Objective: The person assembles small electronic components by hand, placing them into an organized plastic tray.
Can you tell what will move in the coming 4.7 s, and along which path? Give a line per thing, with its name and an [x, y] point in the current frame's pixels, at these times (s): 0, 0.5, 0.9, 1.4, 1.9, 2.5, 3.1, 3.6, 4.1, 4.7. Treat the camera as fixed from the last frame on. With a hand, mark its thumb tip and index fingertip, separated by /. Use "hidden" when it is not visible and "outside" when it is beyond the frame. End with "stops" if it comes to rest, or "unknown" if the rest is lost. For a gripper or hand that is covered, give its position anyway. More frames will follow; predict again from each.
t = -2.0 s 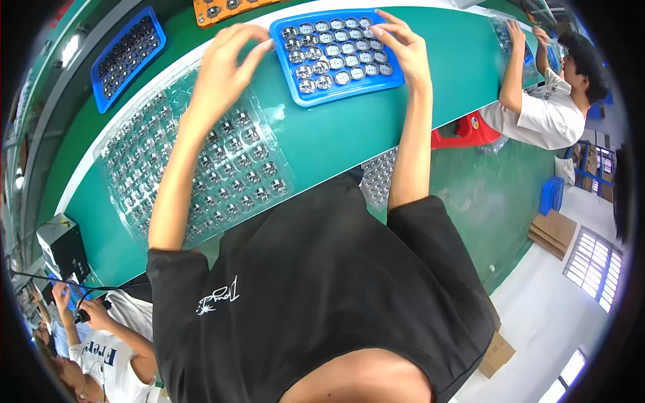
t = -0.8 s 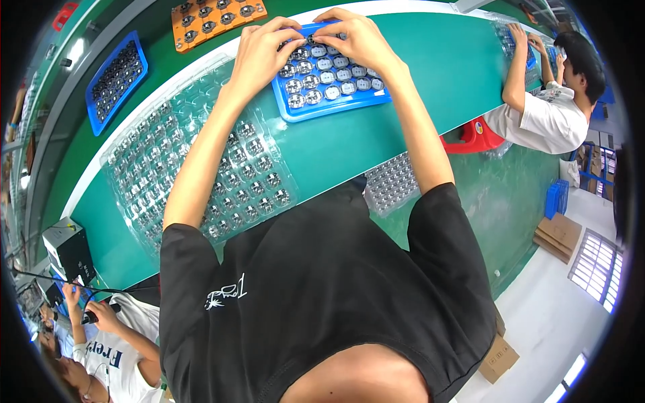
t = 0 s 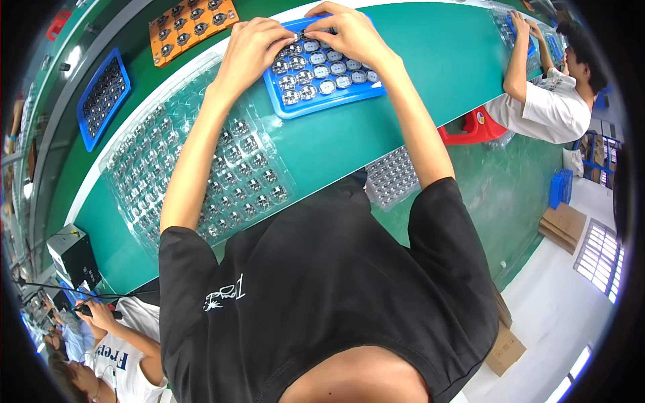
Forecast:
round metal and plastic component: hidden hidden hidden hidden hidden [293, 27] [313, 58] [321, 70] [330, 70] [315, 32]
left hand: [289, 41]/[289, 34] [290, 42]/[290, 32] [293, 38]/[291, 32] [292, 37]/[290, 29] [294, 40]/[293, 34] [287, 27]/[287, 22] [287, 66]/[295, 54] [301, 85]/[306, 71] [308, 85]/[319, 71] [301, 40]/[304, 28]
right hand: [311, 34]/[307, 29] [312, 35]/[314, 30] [314, 34]/[313, 29] [319, 36]/[313, 24] [323, 34]/[315, 26] [303, 41]/[305, 24] [300, 82]/[306, 46] [310, 90]/[315, 54] [318, 91]/[321, 52] [352, 60]/[358, 29]

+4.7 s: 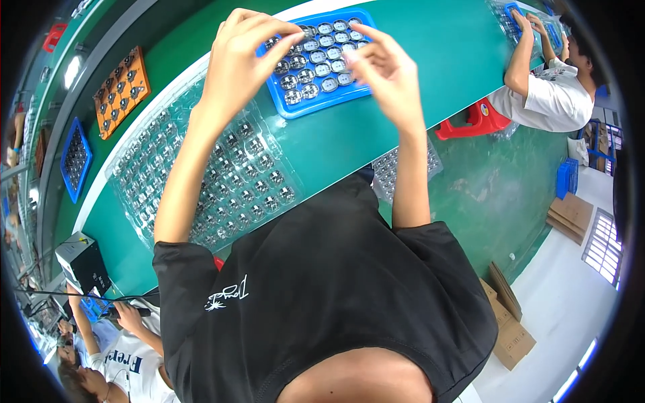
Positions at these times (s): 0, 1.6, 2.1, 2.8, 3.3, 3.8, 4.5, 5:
round metal and plastic component: [306, 33] [272, 40] stops
small metal contact piece: hidden [250, 137] [306, 56] [345, 41] [333, 43] [306, 49] stops
small metal clip: hidden [224, 148] [228, 115] [282, 41] [289, 48] [297, 51] stops
left hand: [294, 43]/[296, 31] [225, 160]/[219, 144] [221, 126]/[216, 120] [276, 43]/[274, 37] [281, 52]/[279, 46] [288, 58]/[288, 49] stops
right hand: [346, 58]/[350, 28] [256, 141]/[250, 132] [316, 59]/[313, 50] [353, 46]/[348, 39] [338, 50]/[338, 41] [315, 51]/[312, 43] stops

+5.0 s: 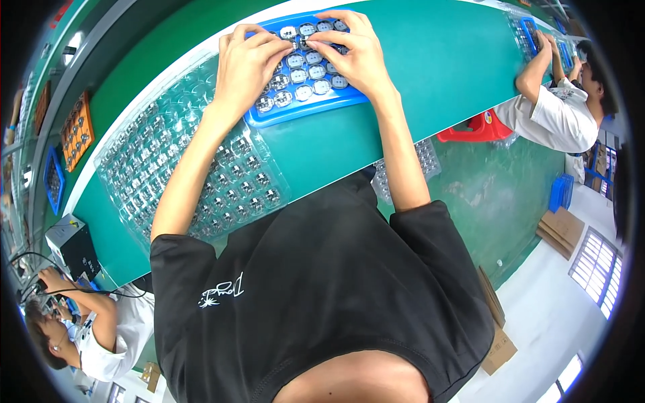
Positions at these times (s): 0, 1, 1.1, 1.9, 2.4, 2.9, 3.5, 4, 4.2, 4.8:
small metal contact piece: [302, 42] [304, 43] [304, 43] [287, 41] stops
small metal contact piece: hidden hidden hidden [191, 139] [252, 76] [357, 35] [359, 32] [361, 31] [361, 31] [309, 52]
small metal clip: hidden hidden hidden [185, 144] [183, 119] [284, 59] [298, 54] stops
left hand: [287, 53]/[287, 44] [289, 52]/[290, 42] [289, 51]/[290, 41] [186, 154]/[181, 139] [177, 129]/[174, 124] [276, 66]/[278, 56] [292, 63]/[292, 53] stops
right hand: [315, 45]/[313, 36] [316, 47]/[311, 39] [316, 47]/[311, 39] [205, 143]/[199, 133] [268, 78]/[267, 70] [366, 39]/[366, 30] [367, 37]/[368, 29] [366, 36]/[368, 28] [367, 37]/[368, 29] [323, 51]/[323, 44]

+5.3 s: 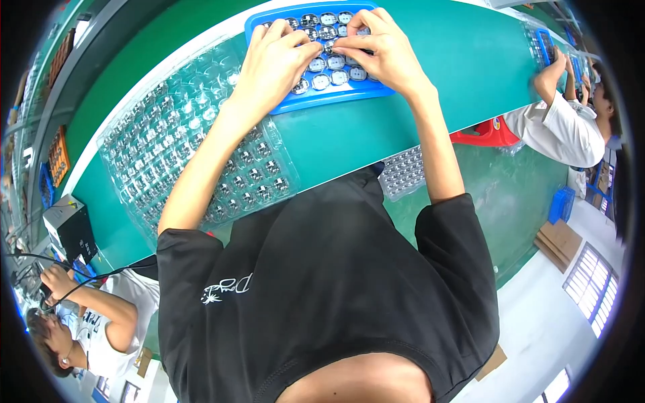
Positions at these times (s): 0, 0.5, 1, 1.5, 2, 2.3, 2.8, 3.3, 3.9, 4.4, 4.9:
small metal contact piece: [330, 47] [330, 48] [330, 49] [325, 45] [309, 45] stops
small metal contact piece: hidden hidden hidden hidden hidden hidden [158, 91] [326, 41] [407, 32] [407, 33] [343, 58]
small metal clip: hidden hidden hidden hidden hidden hidden [149, 96] [242, 71] [313, 62] [318, 60] [319, 59]
left hand: [310, 58]/[316, 46] [310, 57]/[317, 46] [313, 56]/[316, 44] [312, 55]/[314, 41] [173, 82]/[172, 75] [160, 132]/[159, 126] [146, 102]/[144, 98] [235, 84]/[230, 71] [306, 67]/[306, 59] [312, 67]/[311, 60] [313, 66]/[315, 57]
right hand: [341, 52]/[338, 43] [343, 52]/[338, 43] [341, 53]/[337, 44] [336, 51]/[331, 41] [335, 48]/[333, 38] [233, 105]/[229, 95] [162, 87]/[161, 81] [337, 42]/[337, 32] [413, 38]/[414, 32] [412, 38]/[413, 33] [363, 59]/[365, 51]

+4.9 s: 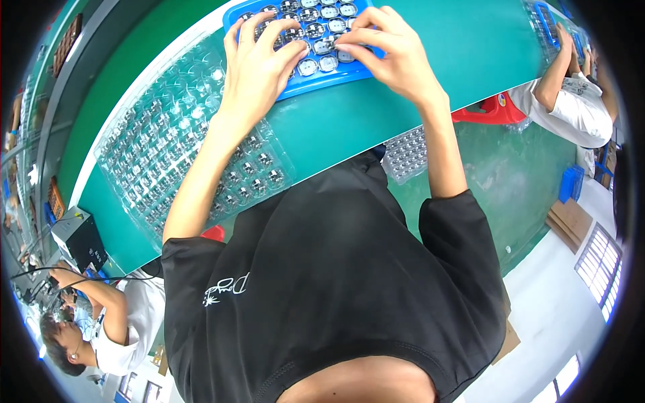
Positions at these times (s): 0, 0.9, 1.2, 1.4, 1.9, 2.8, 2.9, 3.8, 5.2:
small metal contact piece: [332, 43] [322, 47] [319, 50] [315, 49] [304, 47] stops
small metal contact piece: hidden hidden hidden hidden [152, 110] [399, 18] [397, 15] [360, 39] [321, 61]
small metal clip: hidden hidden hidden hidden [147, 116] [314, 65] [313, 66] stops
left hand: [303, 55]/[304, 46] [306, 55]/[307, 45] [277, 50]/[277, 33] [140, 91]/[135, 85] [147, 122]/[142, 118] [307, 71]/[304, 65] [307, 73]/[305, 66] [308, 78]/[309, 70] [307, 78]/[304, 62]
right hand: [353, 43]/[353, 35] [335, 52]/[328, 44] [332, 51]/[328, 38] [272, 47]/[269, 35] [160, 108]/[157, 100] [405, 23]/[405, 18] [402, 20]/[402, 17] [373, 47]/[371, 39] [333, 68]/[330, 59]

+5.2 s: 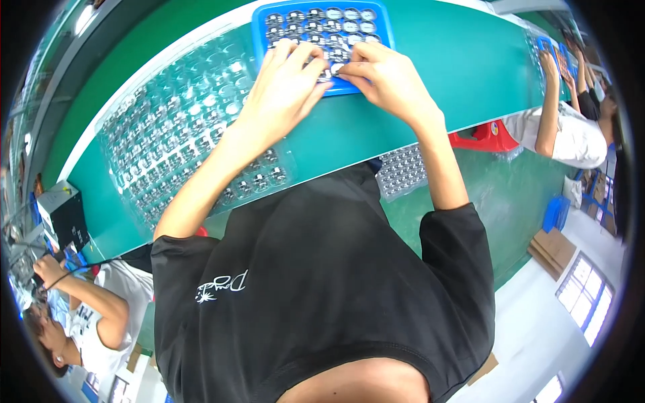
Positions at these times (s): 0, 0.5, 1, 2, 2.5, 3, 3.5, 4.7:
small metal contact piece: hidden hidden [175, 96] [436, 40] [425, 55] [426, 52] [379, 15] [368, 9]
small metal clip: hidden hidden [146, 85] [330, 12] [351, 14] [350, 16] [351, 16] hidden
left hand: [324, 83]/[324, 68] [138, 95]/[135, 89] [144, 87]/[141, 82] [319, 13]/[319, 5] [345, 15]/[341, 12] [344, 15]/[342, 9] [346, 18]/[344, 11] [347, 4]/outside
right hand: [347, 79]/[346, 70] [211, 84]/[215, 71] [184, 95]/[184, 88] [441, 44]/[436, 41] [427, 56]/[427, 55] [429, 54]/[428, 53] [381, 15]/[382, 12] [369, 8]/[370, 2]

